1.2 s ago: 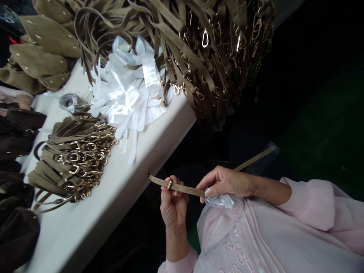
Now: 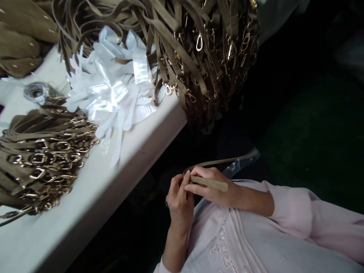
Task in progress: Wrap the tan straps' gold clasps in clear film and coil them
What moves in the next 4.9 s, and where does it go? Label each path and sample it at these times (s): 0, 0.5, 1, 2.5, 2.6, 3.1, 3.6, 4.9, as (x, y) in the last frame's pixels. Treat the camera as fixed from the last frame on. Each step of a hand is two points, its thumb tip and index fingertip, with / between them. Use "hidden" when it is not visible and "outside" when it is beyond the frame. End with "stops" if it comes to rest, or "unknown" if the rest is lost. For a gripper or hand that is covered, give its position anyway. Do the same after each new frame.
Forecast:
tan strap with gold buckle: (193, 177) (196, 178) (195, 179) (194, 182) (192, 182) (200, 191) (198, 194) (206, 196)
clear plastic film strip: (238, 165) (237, 171) (237, 170) (240, 170) (241, 170) (246, 164) (236, 166) (249, 169)
left hand: (190, 183)/(190, 172) (192, 183)/(193, 176) (194, 183)/(193, 178) (193, 184)/(189, 176) (192, 184)/(190, 176) (195, 187)/(199, 183) (199, 192)/(200, 193) (206, 202)/(207, 198)
right hand: (188, 187)/(190, 182) (201, 170)/(207, 183) (199, 177)/(199, 185) (202, 196)/(195, 192) (203, 197)/(195, 193) (202, 187)/(202, 187) (202, 209)/(197, 210) (212, 196)/(220, 198)

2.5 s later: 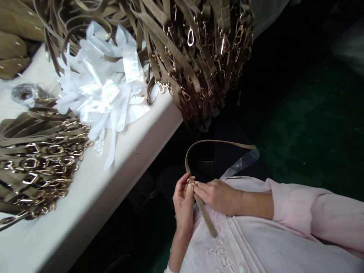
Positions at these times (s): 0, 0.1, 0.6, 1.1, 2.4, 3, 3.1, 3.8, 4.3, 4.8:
tan strap with gold buckle: (191, 180) (189, 181) (197, 189) (195, 192) (203, 195) (203, 199) (203, 197) (201, 199) (200, 197) (194, 188)
clear plastic film strip: (236, 167) (238, 167) (242, 161) (232, 164) (245, 166) (243, 165) (242, 165) (241, 166) (241, 166) (233, 163)
left hand: (190, 183)/(186, 174) (189, 183)/(187, 175) (192, 186)/(196, 181) (196, 190)/(197, 191) (203, 201)/(204, 196) (207, 204)/(212, 198) (206, 203)/(208, 197) (196, 202)/(196, 204) (195, 203)/(195, 205) (192, 199)/(190, 204)
right hand: (200, 194)/(193, 190) (200, 195)/(193, 191) (199, 185)/(199, 185) (198, 208)/(194, 208) (208, 194)/(216, 196) (206, 201)/(212, 202) (204, 202)/(205, 194) (202, 210)/(196, 200) (200, 208)/(194, 203) (196, 201)/(194, 200)

